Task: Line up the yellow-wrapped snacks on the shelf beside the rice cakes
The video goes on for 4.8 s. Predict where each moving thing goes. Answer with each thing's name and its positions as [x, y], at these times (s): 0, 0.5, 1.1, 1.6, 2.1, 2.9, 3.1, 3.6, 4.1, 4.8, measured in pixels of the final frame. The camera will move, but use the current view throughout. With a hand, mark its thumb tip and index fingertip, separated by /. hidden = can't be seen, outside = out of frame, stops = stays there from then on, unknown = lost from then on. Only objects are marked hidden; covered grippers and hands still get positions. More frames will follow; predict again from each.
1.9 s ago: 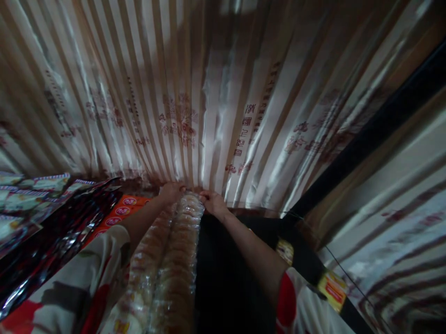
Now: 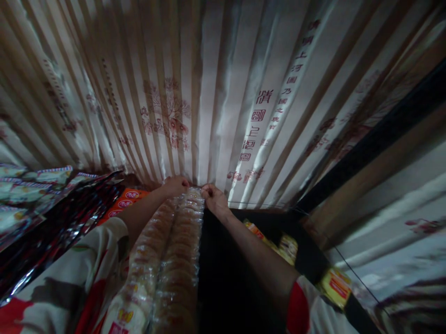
left hand: [186, 188]/[188, 188] [185, 188]/[189, 188] [186, 194]/[188, 196] [186, 194]/[187, 194] [184, 200]/[186, 201] [182, 198]/[184, 198] [183, 204]/[184, 205] [179, 207]/[181, 209] [179, 216]/[180, 217] [178, 213]/[181, 214]
right hand: [202, 191]/[202, 193] [195, 198]/[200, 203] [201, 193]/[204, 193] [197, 202]/[198, 206] [198, 202]/[199, 206] [199, 211]/[199, 215] [199, 211]/[199, 214] [195, 222]/[199, 224] [198, 218]/[197, 222] [195, 232]/[194, 234]

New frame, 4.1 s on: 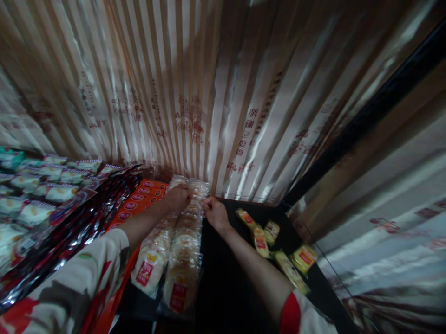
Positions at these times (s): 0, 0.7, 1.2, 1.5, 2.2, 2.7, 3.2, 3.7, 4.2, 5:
left hand: [189, 200]/[190, 202] [189, 198]/[191, 199] [186, 204]/[186, 206] [185, 203]/[186, 206] [188, 210]/[186, 211] [187, 209]/[185, 210] [183, 217]/[183, 217] [183, 215]/[183, 217] [178, 222]/[179, 223] [178, 238]/[177, 237]
right hand: [204, 203]/[203, 206] [201, 212]/[201, 214] [202, 208]/[202, 212] [202, 211]/[205, 216] [201, 211]/[202, 216] [198, 225]/[199, 228] [199, 219]/[200, 224] [199, 231]/[198, 233] [199, 228]/[198, 232] [197, 238]/[197, 243]

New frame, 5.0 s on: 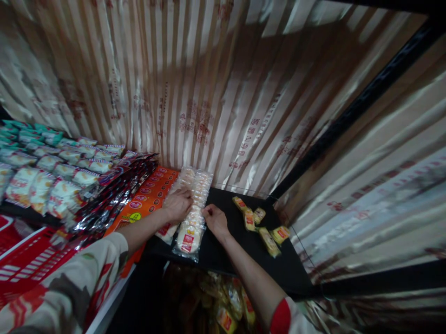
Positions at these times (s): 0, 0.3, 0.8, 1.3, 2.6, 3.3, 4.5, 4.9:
left hand: [192, 207]/[190, 208] [189, 205]/[189, 207] [189, 203]/[187, 206] [188, 203]/[188, 205] [184, 256]/[192, 245] [178, 281]/[188, 277] [185, 292]/[185, 296] [188, 291]/[190, 294]
right hand: [205, 210]/[204, 214] [203, 210]/[205, 213] [200, 219]/[200, 221] [202, 214]/[200, 215] [197, 222]/[199, 228] [227, 297]/[222, 297] [230, 308]/[231, 294] [237, 316]/[237, 291]

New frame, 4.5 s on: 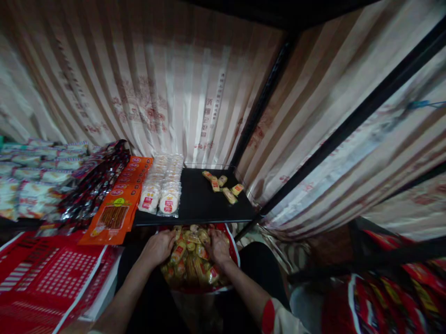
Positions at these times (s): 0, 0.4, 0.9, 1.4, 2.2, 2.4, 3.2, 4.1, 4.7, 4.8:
yellow-wrapped snack with red label: hidden hidden [211, 242] [203, 258] [217, 227] [215, 220] [205, 194] [194, 163] [189, 161] [189, 161]
left hand: [173, 238]/[175, 242] [176, 237]/[177, 240] [193, 257]/[195, 255] [203, 262]/[197, 252] [214, 225]/[208, 214] [212, 217]/[208, 209] [201, 194]/[202, 188] [196, 167]/[197, 167] [192, 163]/[192, 164] [192, 163]/[192, 164]
right hand: [209, 243]/[209, 236] [213, 245]/[212, 232] [212, 245]/[214, 229] [210, 266]/[213, 253] [221, 233]/[221, 224] [219, 224]/[216, 220] [206, 195]/[205, 194] unknown

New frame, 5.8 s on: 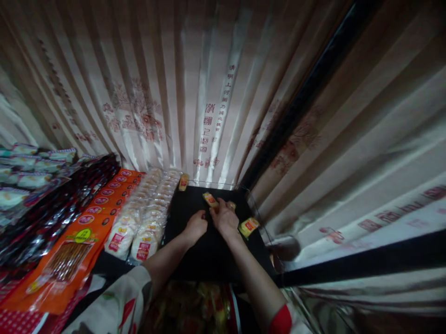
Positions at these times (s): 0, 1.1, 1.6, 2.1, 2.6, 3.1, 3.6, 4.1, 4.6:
yellow-wrapped snack with red label: hidden [191, 207] [184, 185] stops
yellow-wrapped snack with red label: [210, 199] [210, 199] [210, 199] [210, 199] [203, 202] [197, 204] [190, 201] [183, 189] [181, 192]
left hand: [206, 223]/[207, 213] [191, 214]/[190, 207] [186, 197]/[185, 193] unknown
right hand: [213, 208]/[217, 200] [195, 216]/[196, 207] [187, 191]/[188, 189] [187, 190]/[186, 186] [204, 192]/[206, 187] [198, 208]/[201, 204] [191, 207]/[192, 201] [187, 197]/[186, 190] [185, 197]/[186, 190]

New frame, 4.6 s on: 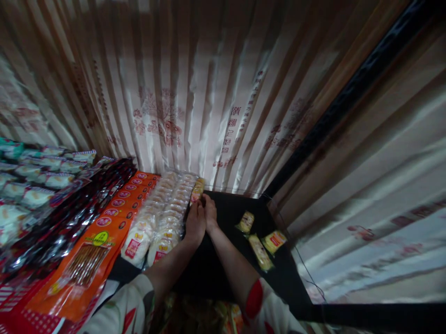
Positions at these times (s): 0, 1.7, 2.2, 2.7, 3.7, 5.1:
yellow-wrapped snack with red label: [246, 222] [246, 222] [246, 222] [246, 222] [246, 283] [220, 266]
left hand: [200, 207]/[200, 201] outside/[234, 327] [244, 289]/[242, 279] [239, 235]/[232, 222] [256, 312]/[258, 316] [225, 285]/[218, 285]

